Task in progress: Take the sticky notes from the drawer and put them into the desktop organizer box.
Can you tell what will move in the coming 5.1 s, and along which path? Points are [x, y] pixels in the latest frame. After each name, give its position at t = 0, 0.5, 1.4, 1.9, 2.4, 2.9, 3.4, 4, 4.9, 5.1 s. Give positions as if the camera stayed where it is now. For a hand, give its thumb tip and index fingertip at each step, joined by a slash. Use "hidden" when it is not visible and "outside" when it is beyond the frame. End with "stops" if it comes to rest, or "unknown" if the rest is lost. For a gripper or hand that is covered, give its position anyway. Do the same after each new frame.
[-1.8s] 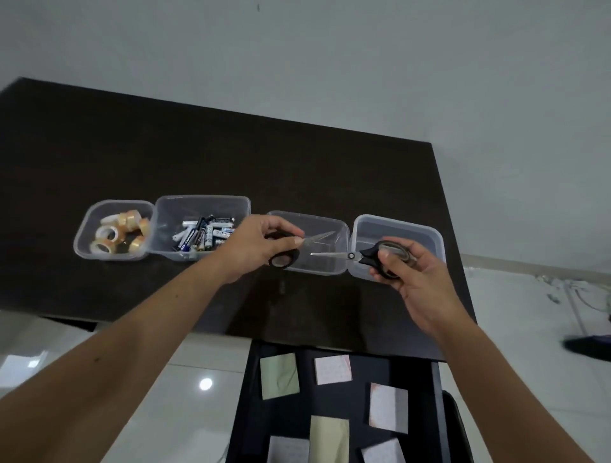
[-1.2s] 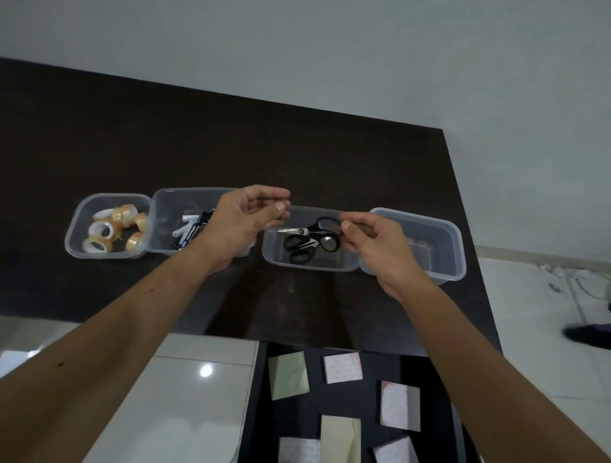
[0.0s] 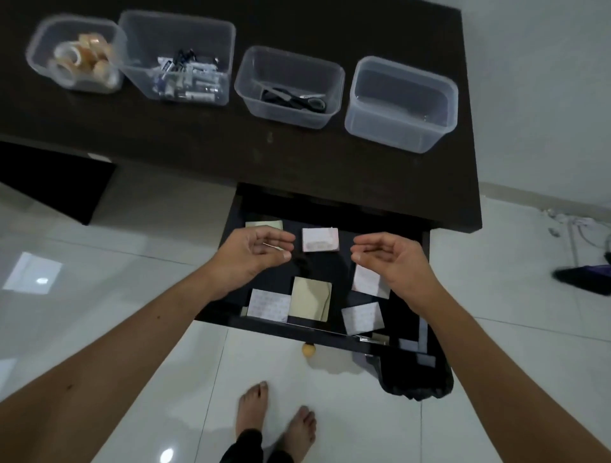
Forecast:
square orange patterned sticky note pad: [371, 281] [368, 277] [363, 274] [363, 275] [340, 262] [319, 266] [323, 268] [311, 256] [256, 285] [255, 284]
yellow sticky note pad: [310, 299] [310, 299] [310, 299] [312, 305] [306, 271] [294, 273] [298, 270] hidden hidden hidden
left hand: [288, 259]/[292, 240] [300, 275]/[304, 257] [301, 306]/[313, 275] [305, 303]/[312, 285] [302, 259]/[311, 248] [298, 247]/[309, 243] [302, 248]/[316, 241] [299, 249]/[310, 234] [243, 285]/[254, 260] [241, 286]/[253, 260]
right hand: [355, 259]/[356, 243] [365, 284]/[366, 251] [360, 267]/[360, 253] [361, 266]/[361, 249] [350, 250]/[342, 237] [329, 254]/[328, 241] [324, 253]/[327, 244] [325, 257]/[328, 238] [270, 247]/[276, 215] [269, 253]/[276, 215]

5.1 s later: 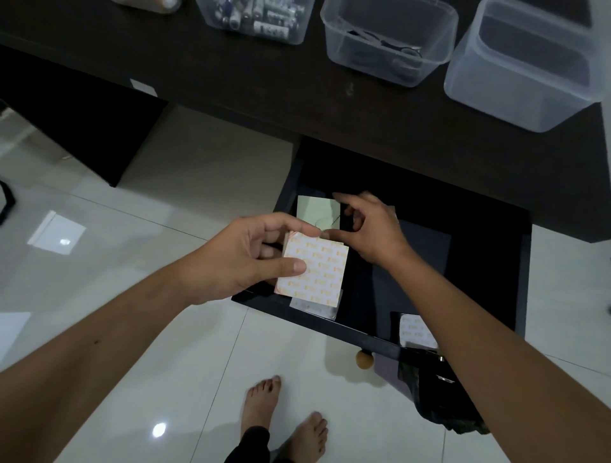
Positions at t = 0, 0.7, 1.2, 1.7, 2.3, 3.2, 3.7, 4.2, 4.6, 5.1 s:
square orange patterned sticky note pad: [313, 268] [313, 270] [340, 265] [377, 284] [336, 253] [332, 263] [336, 265] [343, 269] [343, 266] [335, 260]
green sticky note pad: [318, 213] [339, 217] [451, 220] [456, 268] [416, 274] [405, 289] [412, 285] [419, 289] [427, 285] [395, 289]
small white patterned sticky note pad: [417, 331] [417, 331] [417, 331] [417, 331] [417, 331] [421, 333] [418, 286] [389, 259] [381, 258] [368, 272]
small pink-edged patterned sticky note pad: [392, 227] [392, 227] [392, 227] [392, 227] [392, 227] [392, 227] [392, 227] [392, 227] [392, 227] [377, 220]
left hand: [298, 268]/[314, 238] [298, 270]/[314, 239] [325, 263]/[340, 232] [369, 256]/[380, 212] [360, 256]/[369, 226] [358, 267]/[371, 240] [360, 268]/[374, 239] [364, 267]/[377, 230] [366, 264]/[375, 232] [358, 278]/[369, 252]
right hand: [321, 235]/[333, 193] [341, 224]/[359, 201] [434, 227]/[456, 201] [401, 260]/[409, 229] [411, 330]/[402, 302] [414, 331]/[407, 315] [419, 279]/[415, 252] [376, 246]/[394, 240] [375, 239]/[394, 240] [390, 231]/[395, 211]

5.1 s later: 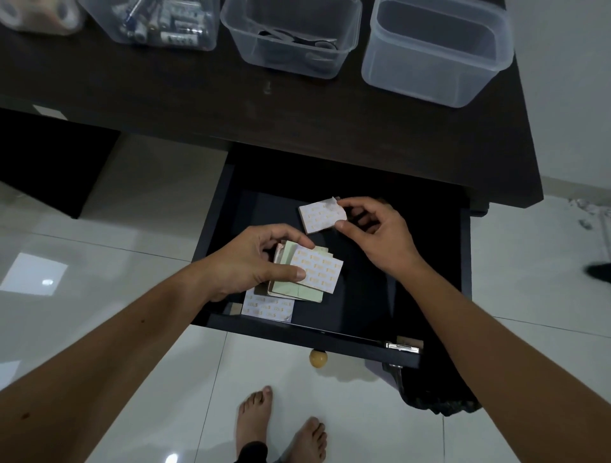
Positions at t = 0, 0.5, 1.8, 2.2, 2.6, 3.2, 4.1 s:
green sticky note pad: [297, 283] [296, 285] [307, 274] [307, 272] [282, 233] [284, 229] [272, 226]
small pink-edged patterned sticky note pad: [322, 215] [328, 220] [332, 245] [320, 244] [295, 208] stops
small pale patterned sticky note pad: [267, 305] [267, 305] [267, 305] [267, 305] [267, 305] [267, 303] [306, 247]
left hand: [302, 276]/[311, 248] [302, 277]/[312, 248] [301, 260]/[312, 214] [301, 253]/[309, 221] [283, 215]/[282, 191] [280, 211]/[282, 188] [282, 219]/[285, 194]
right hand: [337, 223]/[339, 203] [331, 235]/[338, 206] [338, 243]/[336, 227] [327, 240]/[325, 223] [326, 270]/[330, 257] [288, 313]/[280, 282] [330, 251]/[328, 232]

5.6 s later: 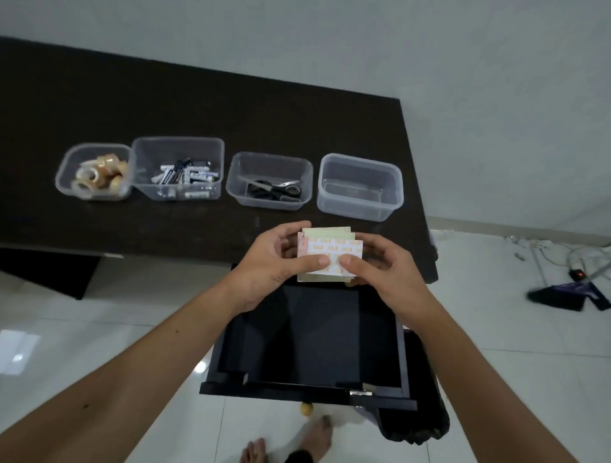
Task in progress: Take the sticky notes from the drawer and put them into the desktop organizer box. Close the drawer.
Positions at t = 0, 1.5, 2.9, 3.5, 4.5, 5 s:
green sticky note pad: [327, 235] [356, 173] [351, 176] stops
small pale patterned sticky note pad: [331, 258] [357, 187] stops
black drawer with wooden knob: [313, 336] [313, 336] [313, 336] [312, 328] [320, 306] [320, 283]
left hand: [328, 264]/[313, 226] [352, 192]/[343, 177] [320, 219]/[315, 184] [269, 421]/[268, 370] [269, 351]/[271, 324] [274, 305]/[260, 256]
right hand: [344, 259]/[348, 235] [364, 183]/[365, 172] [365, 230]/[370, 204] [308, 440]/[317, 386] [327, 352]/[332, 334] [323, 306]/[354, 262]

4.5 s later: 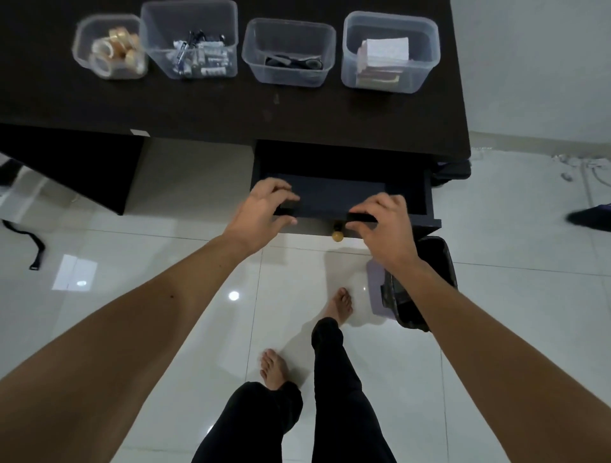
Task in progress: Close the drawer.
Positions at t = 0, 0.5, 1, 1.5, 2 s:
black drawer with wooden knob: [342, 191] [341, 172] [338, 168] [336, 166] [336, 158]
left hand: [292, 221]/[293, 197] [296, 183]/[280, 133] [300, 152]/[275, 135] [299, 152]/[277, 136] [307, 142]/[281, 140]
right hand: [348, 224]/[354, 208] [345, 183]/[379, 139] [349, 157]/[380, 145] [354, 152]/[379, 142] [352, 144]/[375, 146]

